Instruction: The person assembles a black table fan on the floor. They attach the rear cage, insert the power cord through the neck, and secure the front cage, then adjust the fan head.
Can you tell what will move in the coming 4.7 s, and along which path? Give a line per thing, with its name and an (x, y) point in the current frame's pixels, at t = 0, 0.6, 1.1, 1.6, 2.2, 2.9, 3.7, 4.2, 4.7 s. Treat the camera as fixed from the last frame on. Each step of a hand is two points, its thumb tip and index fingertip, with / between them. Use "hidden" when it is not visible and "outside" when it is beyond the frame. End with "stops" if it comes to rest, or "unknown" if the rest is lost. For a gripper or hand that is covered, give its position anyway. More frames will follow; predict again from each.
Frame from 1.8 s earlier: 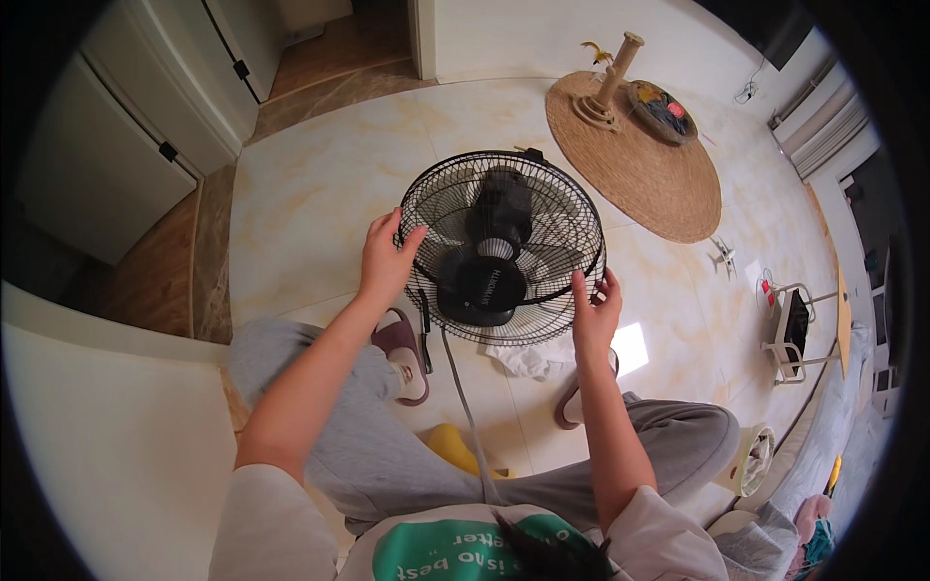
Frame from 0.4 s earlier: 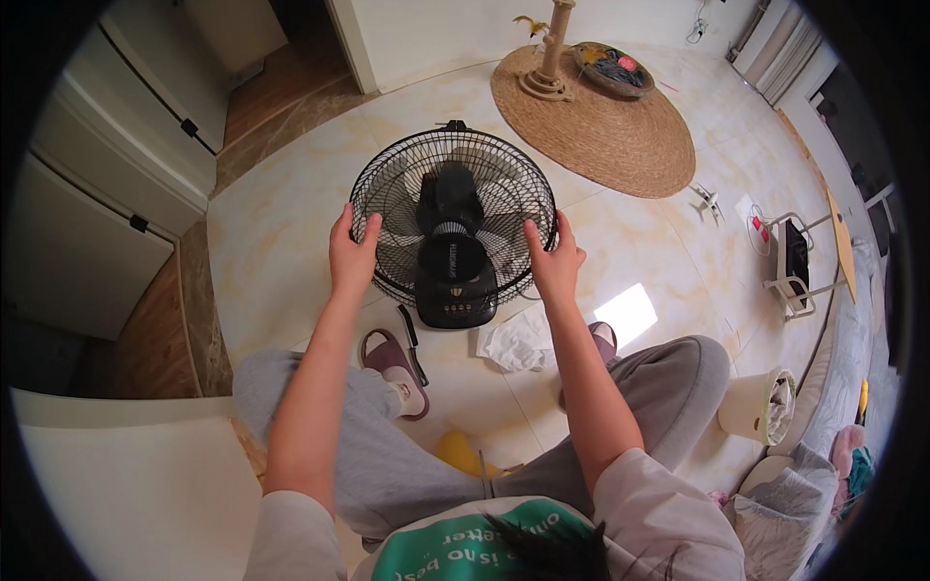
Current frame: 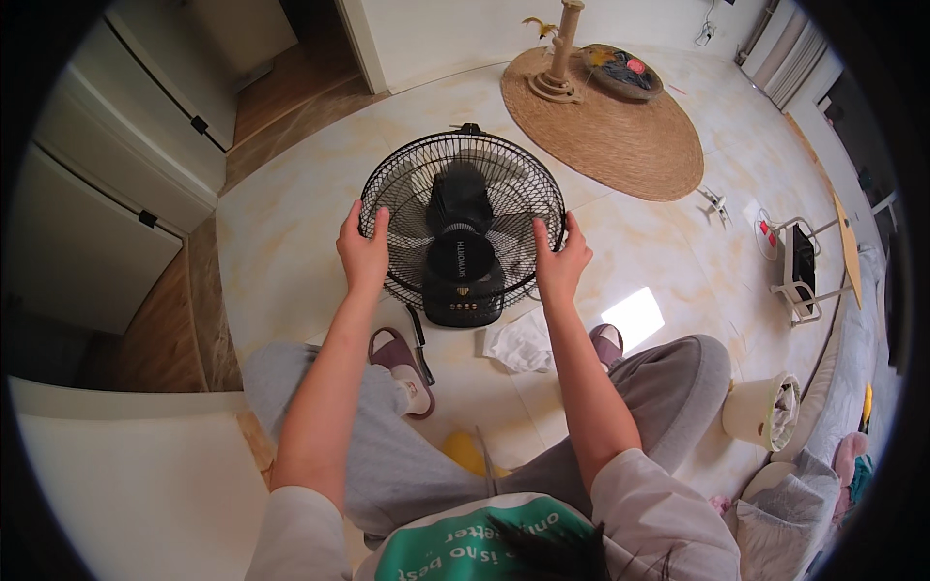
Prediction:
black wire front fan grille: (461, 232) (462, 227) (462, 216) (465, 214) (488, 270) (498, 282) (502, 277) stops
black table fan body: (462, 232) (462, 232) (462, 232) (466, 225) (493, 311) (505, 320) stops
left hand: (384, 209)/(360, 200) (389, 193)/(364, 193) (373, 195)/(356, 185) (372, 190)/(372, 184) (395, 233)/(396, 249) (428, 254)/(425, 279) (428, 292)/(443, 297) (425, 296)/(442, 294) (422, 293)/(423, 287)
right hand: (533, 223)/(569, 216) (536, 226)/(565, 216) (538, 228)/(565, 211) (543, 220)/(563, 202) (565, 245)/(580, 234) (558, 249)/(570, 251) (446, 294)/(454, 256) (493, 275)/(507, 246) (571, 270)/(583, 268)

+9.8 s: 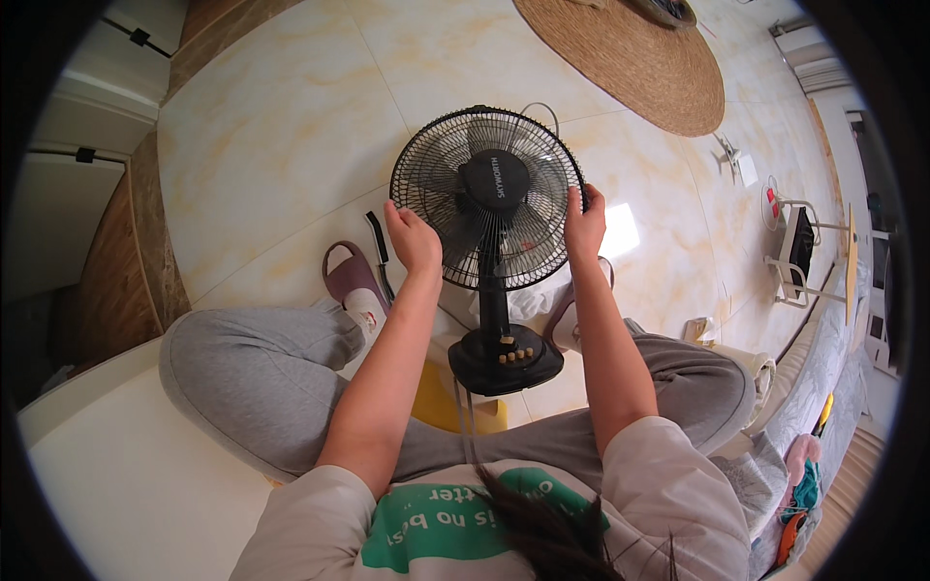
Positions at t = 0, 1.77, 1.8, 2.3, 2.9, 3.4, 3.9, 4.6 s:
black wire front fan grille: (490, 190) (493, 189) (492, 188) (488, 187) (477, 183) (472, 178) (428, 179) (405, 187)
black table fan body: (490, 243) (493, 245) (493, 245) (490, 247) (487, 240) (489, 232) (473, 241) (448, 242)
left hand: (401, 208)/(388, 201) (429, 229)/(416, 230) (431, 229)/(416, 231) (414, 227)/(402, 237) (396, 217)/(414, 212) (445, 214)/(419, 173) (431, 281)/(432, 214) (416, 287)/(388, 205)
right hand: (573, 187)/(588, 186) (585, 197)/(578, 198) (584, 196)/(576, 199) (584, 203)/(568, 198) (521, 252)/(528, 229) (481, 241)/(509, 219) (426, 254)/(464, 218) (420, 260)/(461, 220)

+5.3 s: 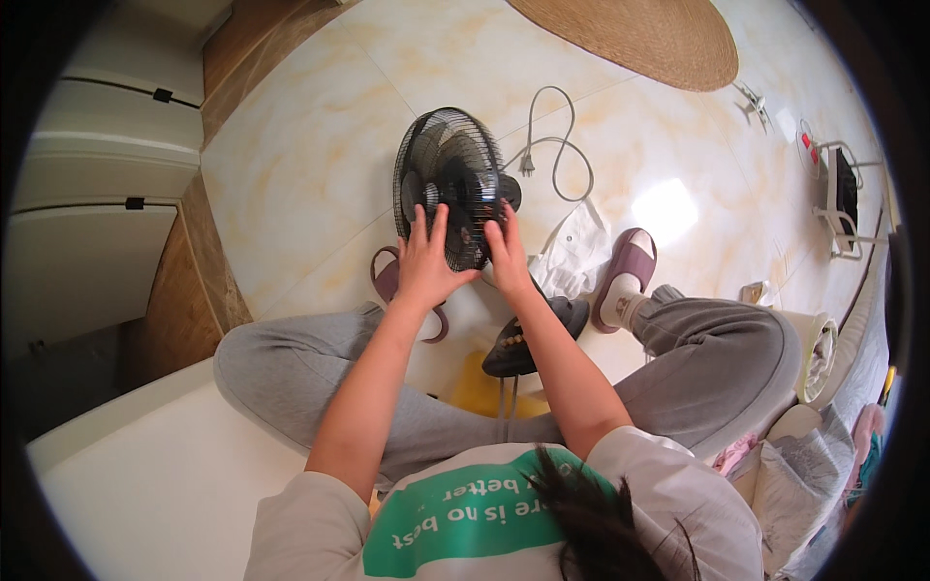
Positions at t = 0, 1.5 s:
black wire front fan grille: (433, 189) (505, 146)
black table fan body: (477, 225) (517, 198)
left hand: (475, 272)/(439, 203) (431, 177)/(407, 162)
right hand: (488, 221)/(498, 200) (597, 176)/(601, 161)

